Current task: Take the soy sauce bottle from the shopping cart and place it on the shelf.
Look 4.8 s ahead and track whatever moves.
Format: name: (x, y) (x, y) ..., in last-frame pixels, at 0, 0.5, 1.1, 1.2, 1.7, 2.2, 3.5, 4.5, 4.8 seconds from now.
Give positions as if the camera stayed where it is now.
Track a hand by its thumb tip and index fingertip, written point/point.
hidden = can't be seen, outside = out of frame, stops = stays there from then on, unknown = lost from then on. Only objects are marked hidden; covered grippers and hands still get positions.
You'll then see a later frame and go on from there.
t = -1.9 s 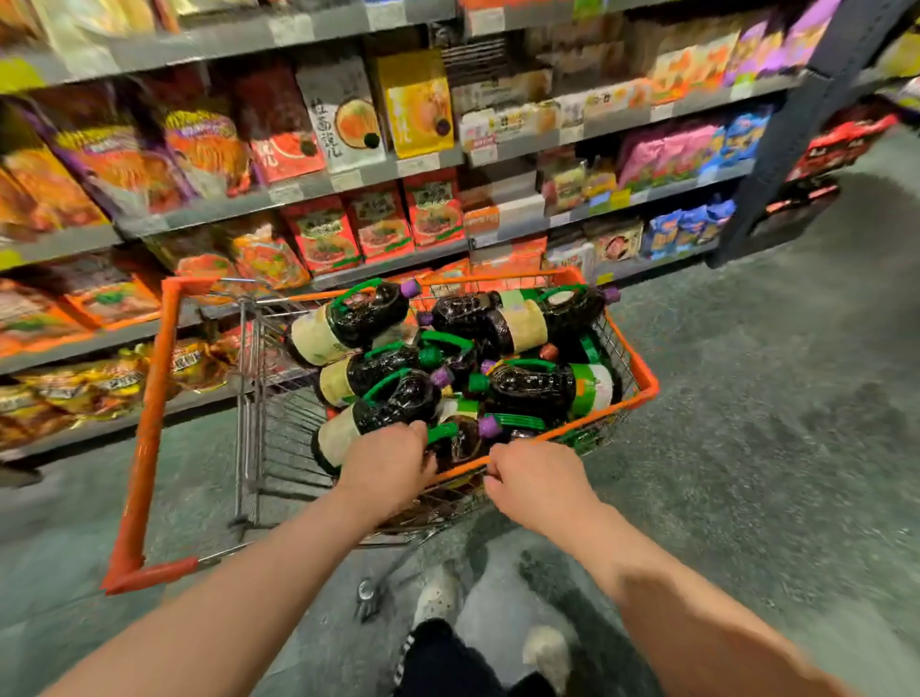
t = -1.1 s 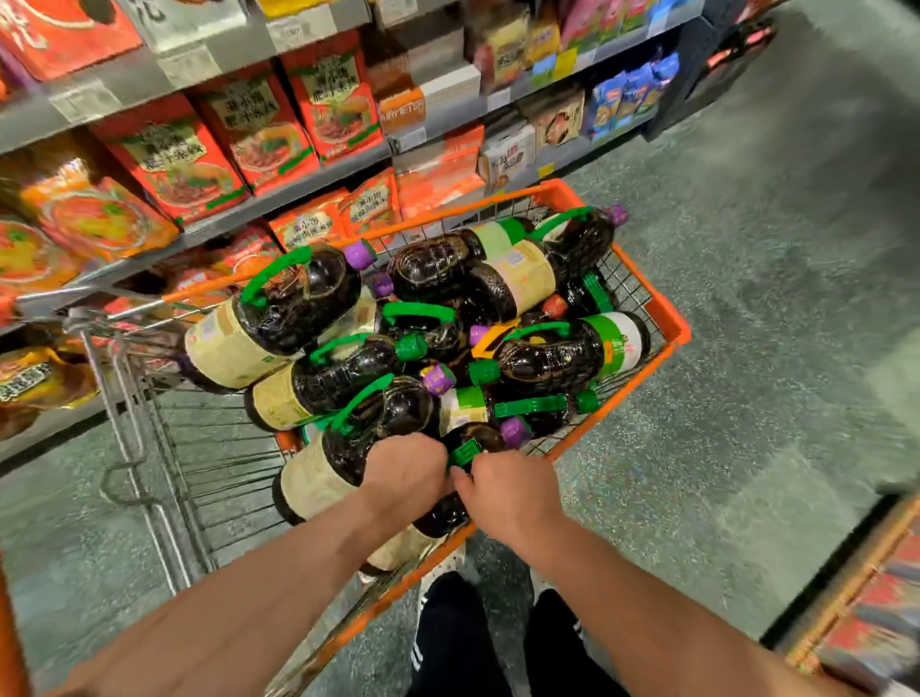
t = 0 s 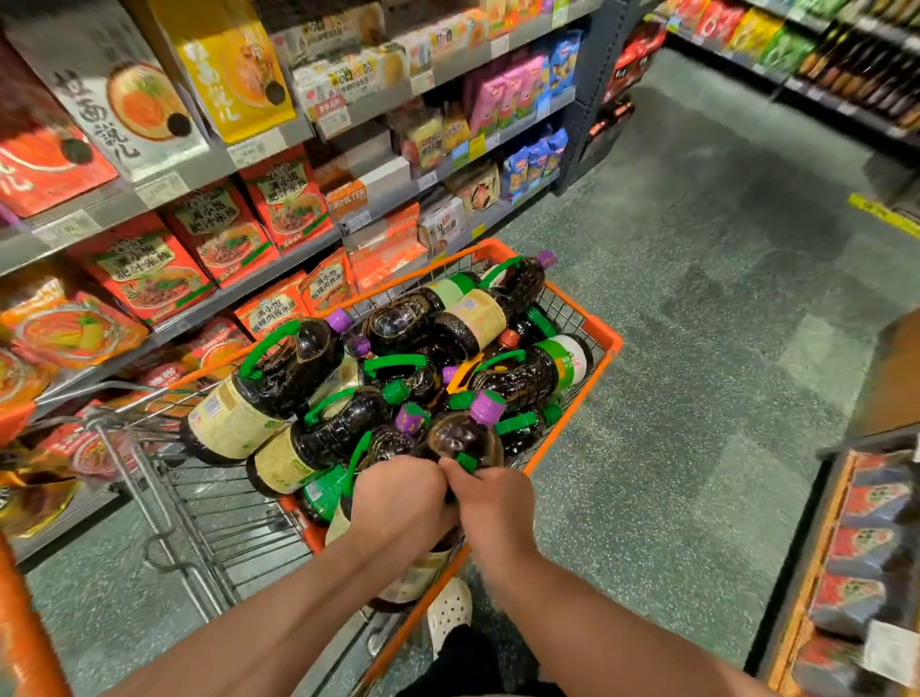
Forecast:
dark soy sauce bottle with purple cap and green handle: (448, 492) (621, 482) outside outside outside hidden hidden hidden hidden
left hand: (453, 485)/(426, 493) (742, 407)/(630, 382) unknown
right hand: (444, 455)/(460, 506) (665, 507)/(697, 535) unknown

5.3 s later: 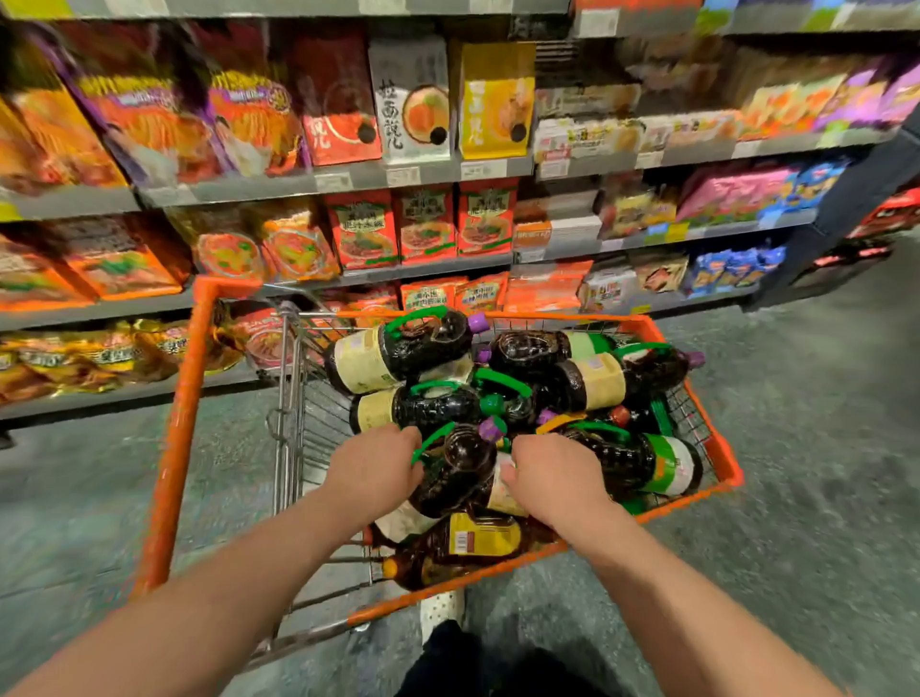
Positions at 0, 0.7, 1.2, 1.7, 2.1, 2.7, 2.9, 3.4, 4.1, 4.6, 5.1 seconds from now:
dark soy sauce bottle with purple cap and green handle: (443, 477) (443, 469) (464, 482) (613, 522) outside hidden hidden hidden hidden hidden hidden
left hand: (423, 455)/(418, 438) (444, 430)/(453, 418) (447, 479)/(471, 424) (605, 543)/(644, 433) outside unknown
right hand: (506, 456)/(527, 469) (471, 414)/(506, 442) (475, 446)/(503, 474) (639, 483)/(688, 509) outside unknown

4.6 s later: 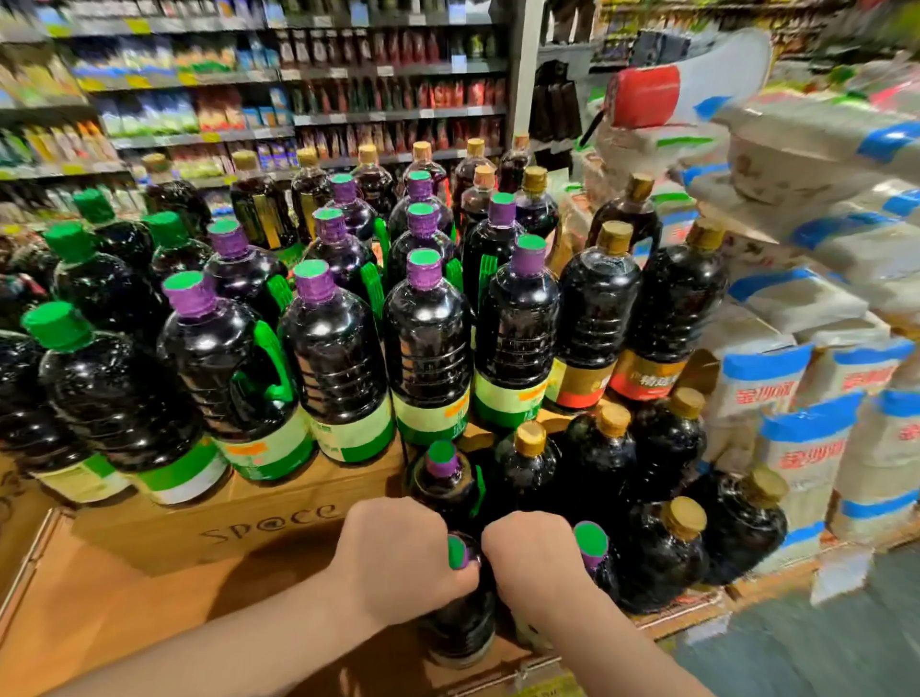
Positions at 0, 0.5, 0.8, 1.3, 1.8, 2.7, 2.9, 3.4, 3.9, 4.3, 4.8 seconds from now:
dark soy sauce bottle with purple cap and green handle: (457, 611) (462, 612) (442, 622) stops
left hand: (478, 574)/(410, 568) (491, 596)/(425, 558) (404, 601)/(352, 563) outside unknown
right hand: (509, 548)/(499, 547) (463, 499)/(471, 502) (359, 538)/(375, 532) outside unknown

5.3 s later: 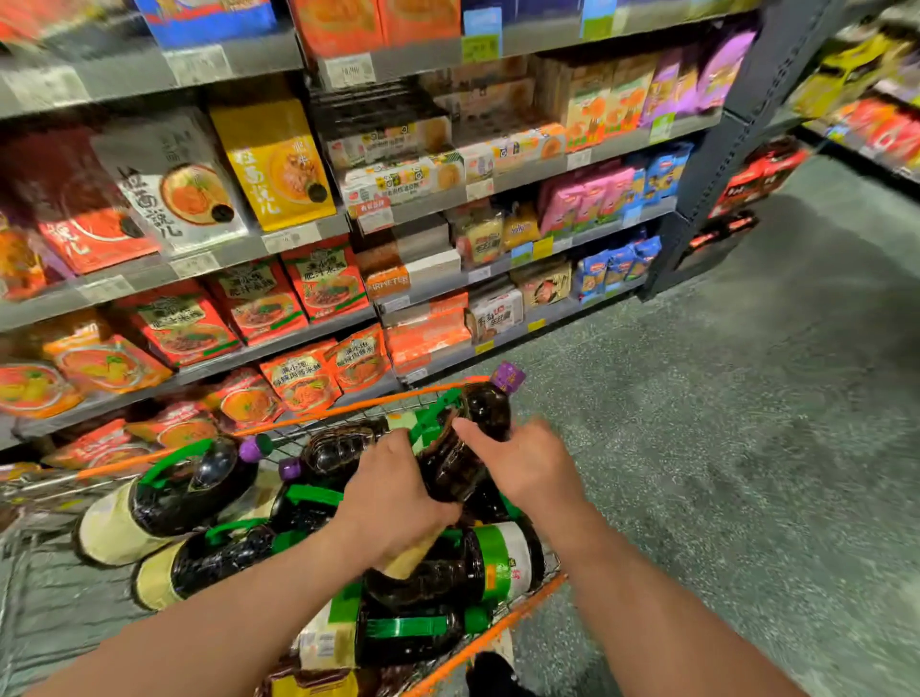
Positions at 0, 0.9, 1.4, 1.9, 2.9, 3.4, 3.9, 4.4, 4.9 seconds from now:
dark soy sauce bottle with purple cap and green handle: (446, 467) outside hidden hidden hidden hidden hidden hidden hidden
left hand: (464, 504)/(412, 447) outside unknown
right hand: (447, 424)/(490, 449) outside unknown

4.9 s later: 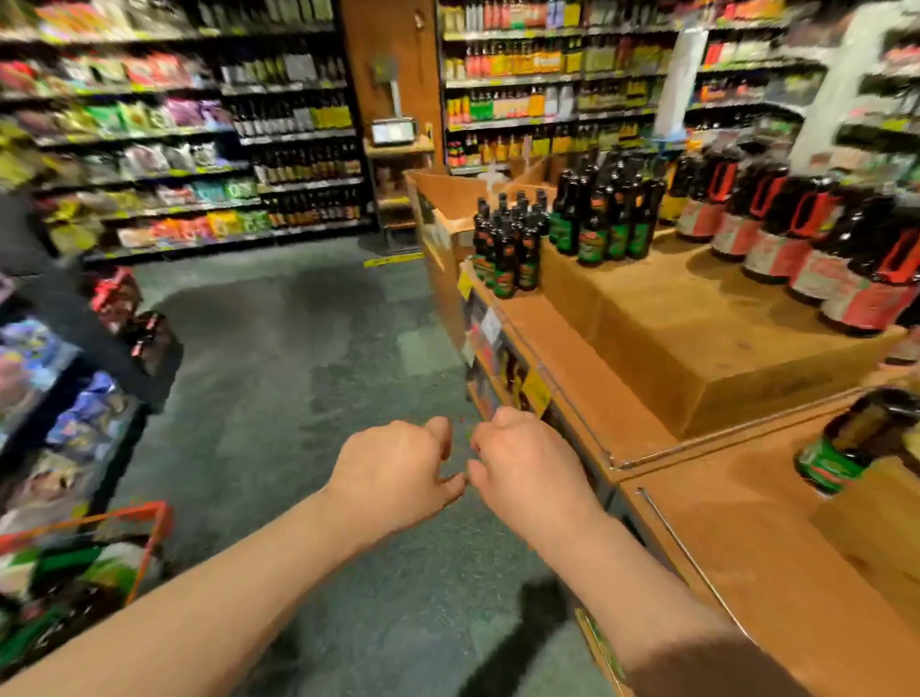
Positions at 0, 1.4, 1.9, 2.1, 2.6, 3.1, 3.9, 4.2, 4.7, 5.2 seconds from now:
left hand: (476, 469)/(446, 441) outside outside outside outside outside outside unknown
right hand: (475, 457)/(478, 448) outside outside outside outside outside outside outside outside outside

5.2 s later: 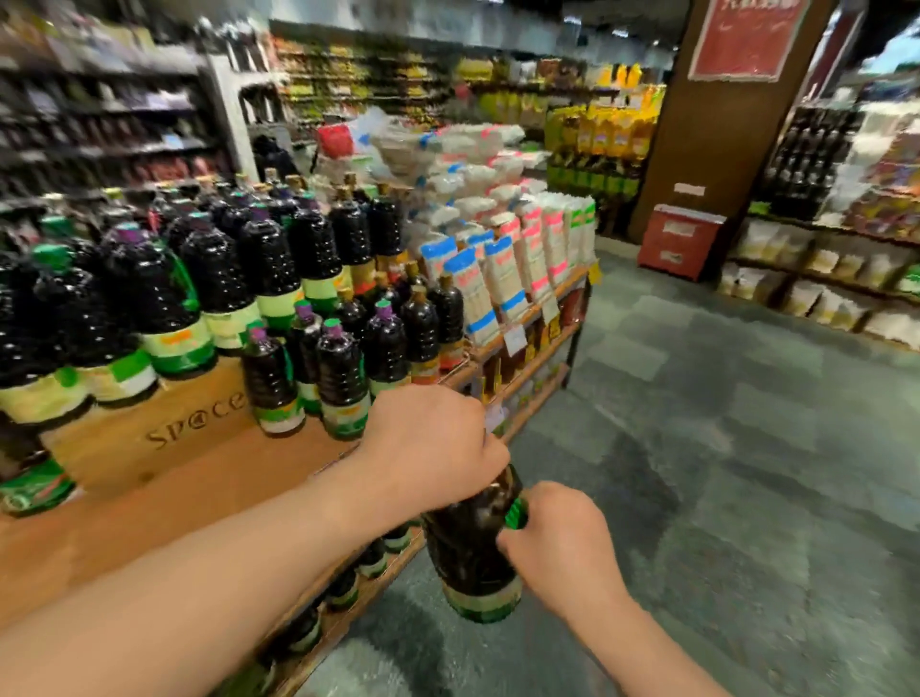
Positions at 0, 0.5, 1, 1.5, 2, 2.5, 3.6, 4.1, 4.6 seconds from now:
dark soy sauce bottle with purple cap and green handle: (471, 535) (347, 489) (255, 392) (283, 361) (307, 343) hidden hidden hidden hidden
left hand: (497, 417)/(455, 429) (338, 439)/(285, 435) (268, 353)/(227, 360) (289, 337)/(258, 337) (304, 344)/(282, 340) (258, 365)/(237, 336) unknown
right hand: (502, 517)/(531, 528) (370, 473)/(381, 459) (282, 368)/(288, 375) (316, 367)/(311, 358) (309, 346)/(302, 349) (285, 356)/(280, 351) outside unknown

